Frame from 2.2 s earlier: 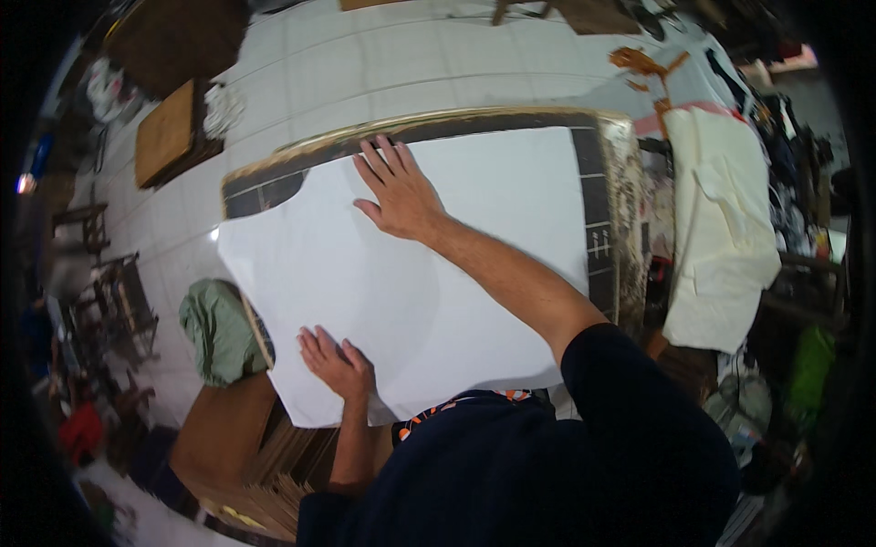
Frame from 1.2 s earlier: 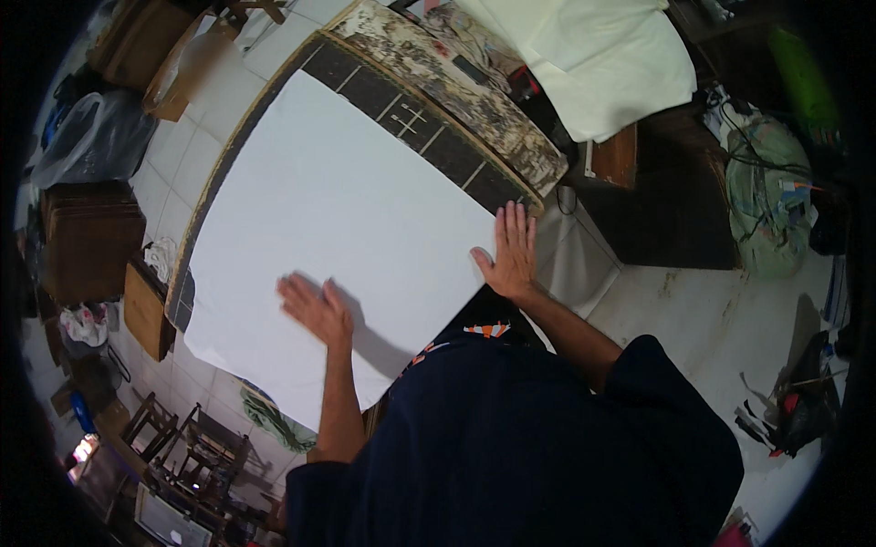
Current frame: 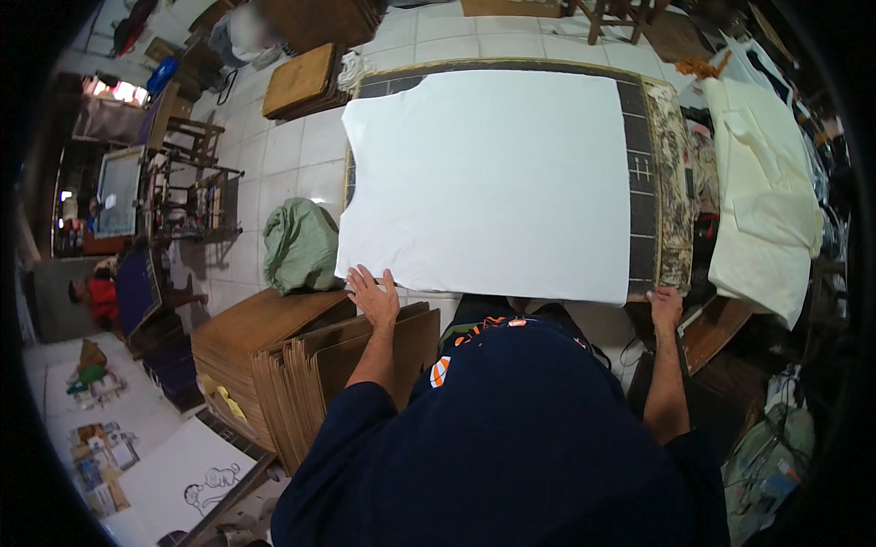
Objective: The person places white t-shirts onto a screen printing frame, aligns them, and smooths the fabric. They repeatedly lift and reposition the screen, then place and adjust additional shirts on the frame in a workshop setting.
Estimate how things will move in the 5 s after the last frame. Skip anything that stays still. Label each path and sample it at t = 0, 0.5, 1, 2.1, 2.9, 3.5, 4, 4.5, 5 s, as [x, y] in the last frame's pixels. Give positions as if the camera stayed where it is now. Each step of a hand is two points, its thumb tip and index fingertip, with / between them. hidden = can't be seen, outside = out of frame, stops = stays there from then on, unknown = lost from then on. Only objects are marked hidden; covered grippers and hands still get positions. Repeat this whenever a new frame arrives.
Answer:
left hand: [384, 271]/[359, 264] [341, 175]/[337, 180] [362, 115]/[358, 119] [347, 207]/[356, 232] [364, 242]/[353, 236] [424, 287]/[422, 292] [421, 285]/[422, 292] [442, 305]/[441, 302] [418, 335]/[418, 333]
right hand: [649, 294]/[659, 289] [531, 239]/[558, 193] [519, 248]/[554, 189] [526, 249]/[554, 186] [522, 239]/[556, 181] [441, 259]/[424, 242] [432, 275]/[411, 266] [446, 305]/[427, 287] [592, 268]/[621, 245]

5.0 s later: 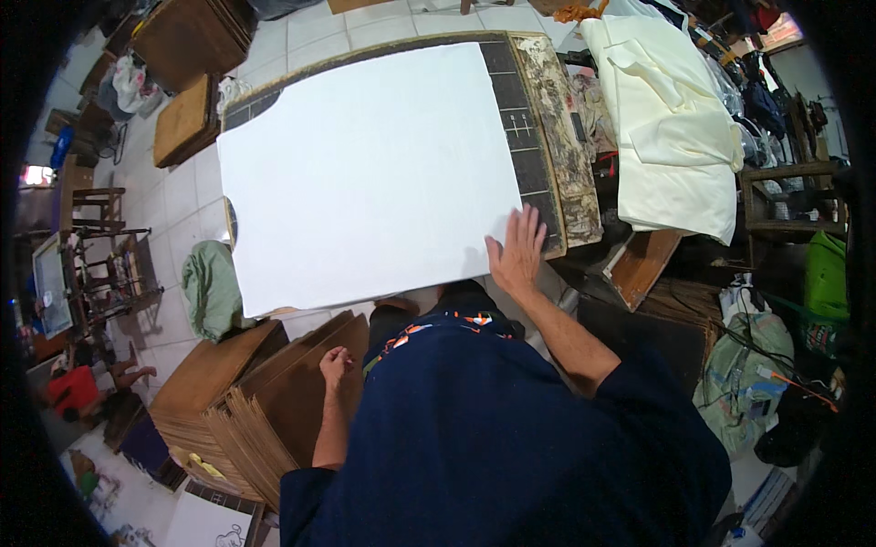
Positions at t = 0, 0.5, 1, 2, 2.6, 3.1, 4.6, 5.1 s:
wooden board with black grid face: [304, 390] [304, 390] [304, 390] [322, 409] [247, 408] [341, 308] [358, 197] [382, 162]
left hand: [344, 347]/[344, 345] [334, 389]/[327, 388] [326, 432]/[295, 434] [303, 430]/[298, 422] [307, 513]/[301, 516] [255, 402]/[243, 389] [168, 382]/[180, 367] [217, 303]/[215, 293]
right hand: [489, 238]/[515, 207] [457, 144]/[478, 116] [477, 239]/[488, 207] [418, 352]/[420, 327] [296, 516]/[258, 447] [524, 464]/[510, 411] [524, 234]/[517, 238] [547, 197]/[545, 209]

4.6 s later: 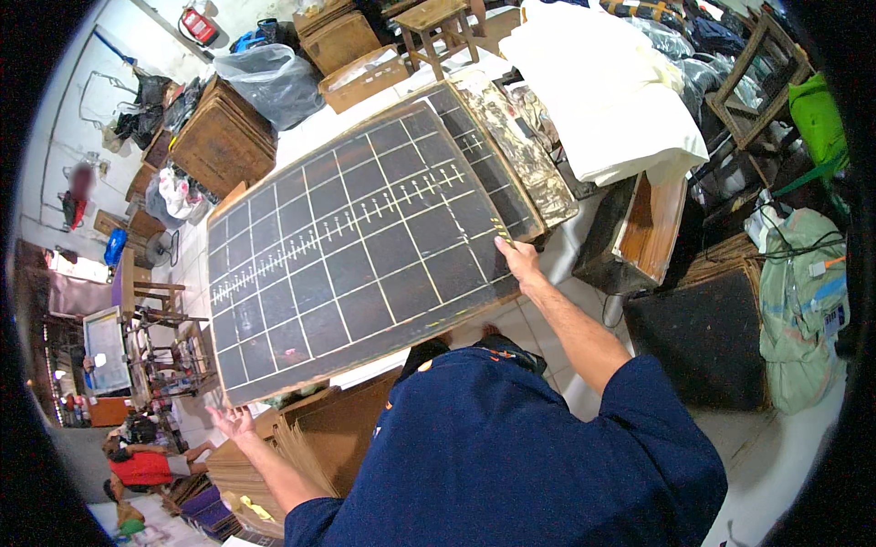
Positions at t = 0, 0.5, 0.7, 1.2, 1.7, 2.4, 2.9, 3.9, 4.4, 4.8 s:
wooden board with black grid face: [353, 246] [374, 218] [378, 219] [380, 224] [383, 222] [386, 226] [397, 253] stops
white t-shirt panel: [609, 89] [609, 89] [609, 89] [609, 89] [609, 89] [609, 89] [611, 81] [608, 55] [411, 13] [262, 133]
left hand: [206, 404]/[221, 401] [256, 352]/[256, 346] [275, 352]/[273, 347] [296, 354]/[292, 350] [287, 358]/[300, 348] [274, 348]/[282, 362] [383, 244]/[359, 241] [493, 41]/[483, 31] [159, 88]/[147, 80] [39, 226]/[39, 218]
right hand: [496, 239]/[497, 248] [513, 202]/[520, 216] [519, 205]/[528, 205] [528, 212]/[539, 200] [539, 219]/[548, 211] [529, 220]/[532, 219] [580, 123]/[583, 107] [746, 20]/[739, 16] unknown

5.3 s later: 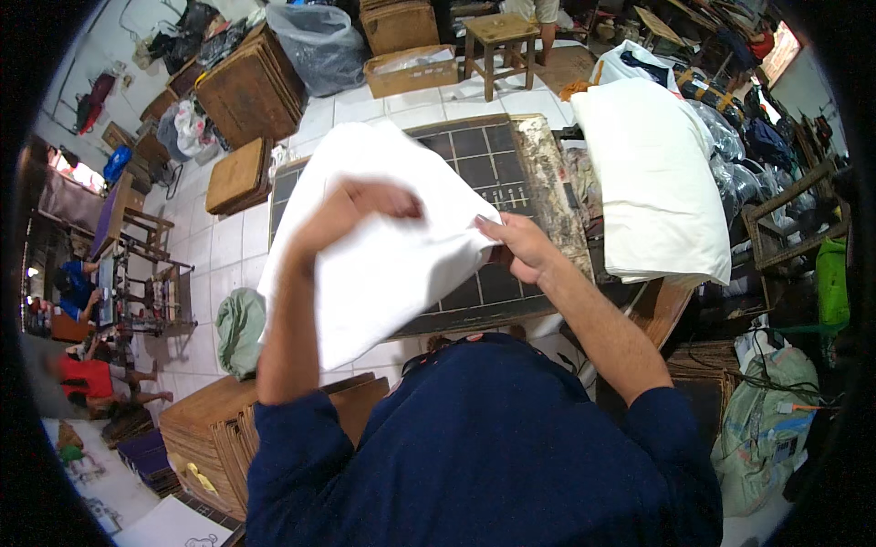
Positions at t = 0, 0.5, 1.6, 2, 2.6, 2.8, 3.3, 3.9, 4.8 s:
white t-shirt panel: [383, 253] [366, 246] [371, 211] [386, 135] [388, 116] [391, 156] [398, 200] [388, 96] [400, 191]
left hand: [390, 205]/[401, 205] [294, 314]/[304, 306] [181, 230]/[188, 221] [199, 111]/[206, 116] [233, 169]/[241, 169] [254, 217]/[263, 215] [265, 267]/[276, 266] [228, 177]/[235, 172] [251, 259]/[260, 258]
right hand: [477, 214]/[469, 216] [456, 242]/[446, 240] [578, 49]/[563, 45] outside [530, 93]/[523, 95] [515, 150]/[512, 159] [523, 214]/[522, 221] [518, 78]/[513, 82] [512, 196]/[515, 200]

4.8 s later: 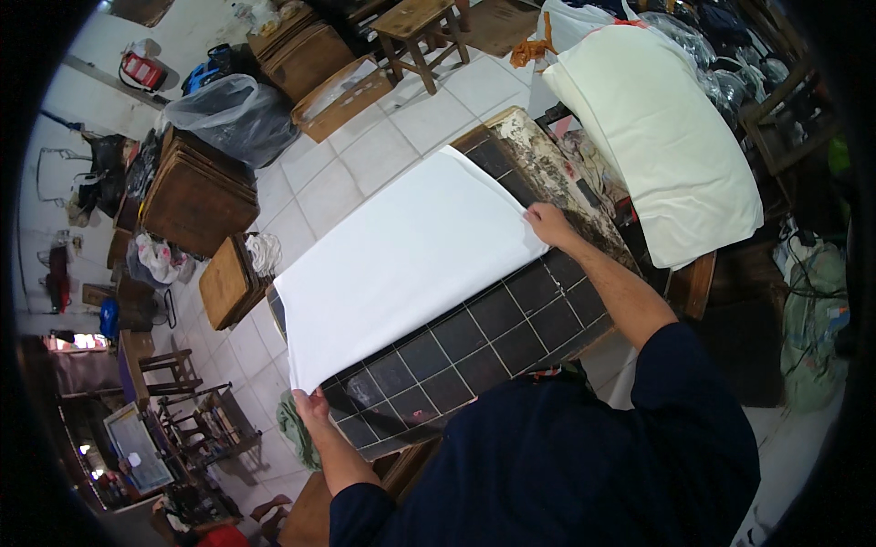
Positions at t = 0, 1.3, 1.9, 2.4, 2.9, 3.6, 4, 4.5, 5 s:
white t-shirt panel: [404, 260] [409, 272] [414, 284] [414, 298] [422, 298] [423, 302] [425, 302] [427, 307] [427, 311]
left hand: [290, 387]/[297, 379] [317, 406]/[323, 398] [324, 408]/[327, 402] [336, 408]/[342, 403] [341, 428]/[341, 423] [344, 430]/[352, 427] [347, 441]/[352, 435] [350, 447]/[357, 443] [355, 449]/[358, 445]
right hand: [525, 217]/[529, 218] [534, 239]/[546, 229] [550, 254]/[558, 262] [553, 271]/[565, 280] [563, 294]/[576, 301] [558, 304]/[568, 300] [563, 306]/[576, 312] [567, 314]/[579, 320] [571, 315]/[583, 318]

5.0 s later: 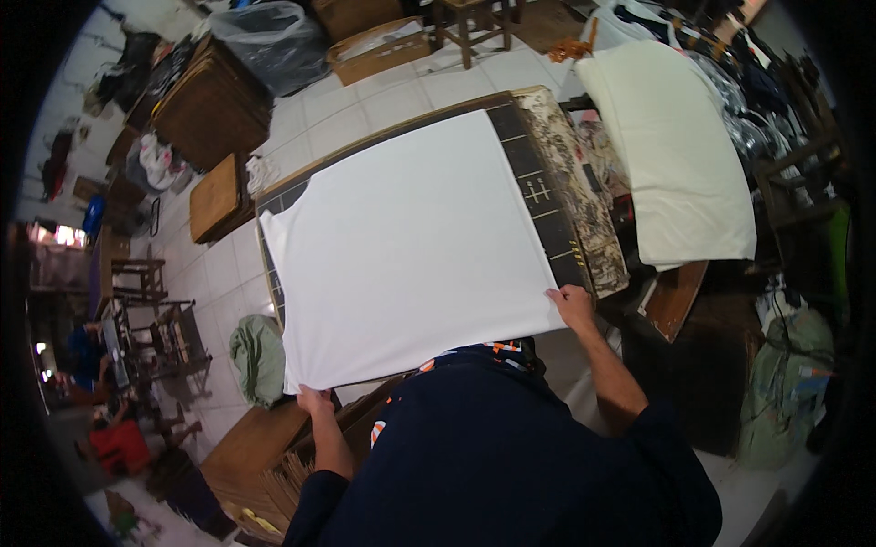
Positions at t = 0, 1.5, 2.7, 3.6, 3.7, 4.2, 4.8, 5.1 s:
left hand: [299, 382]/[303, 379] [303, 382]/[306, 382] [351, 363]/[360, 370] [413, 362]/[409, 359] [414, 360]/[409, 355] [333, 372]/[339, 374] [275, 311]/[274, 311] [276, 236]/[270, 223]
right hand: [548, 292]/[559, 299] [550, 293]/[562, 302] [548, 318]/[552, 328] [553, 331]/[551, 337] [555, 327]/[553, 332] [563, 325]/[562, 331] [543, 349]/[553, 356] [481, 302]/[492, 246]

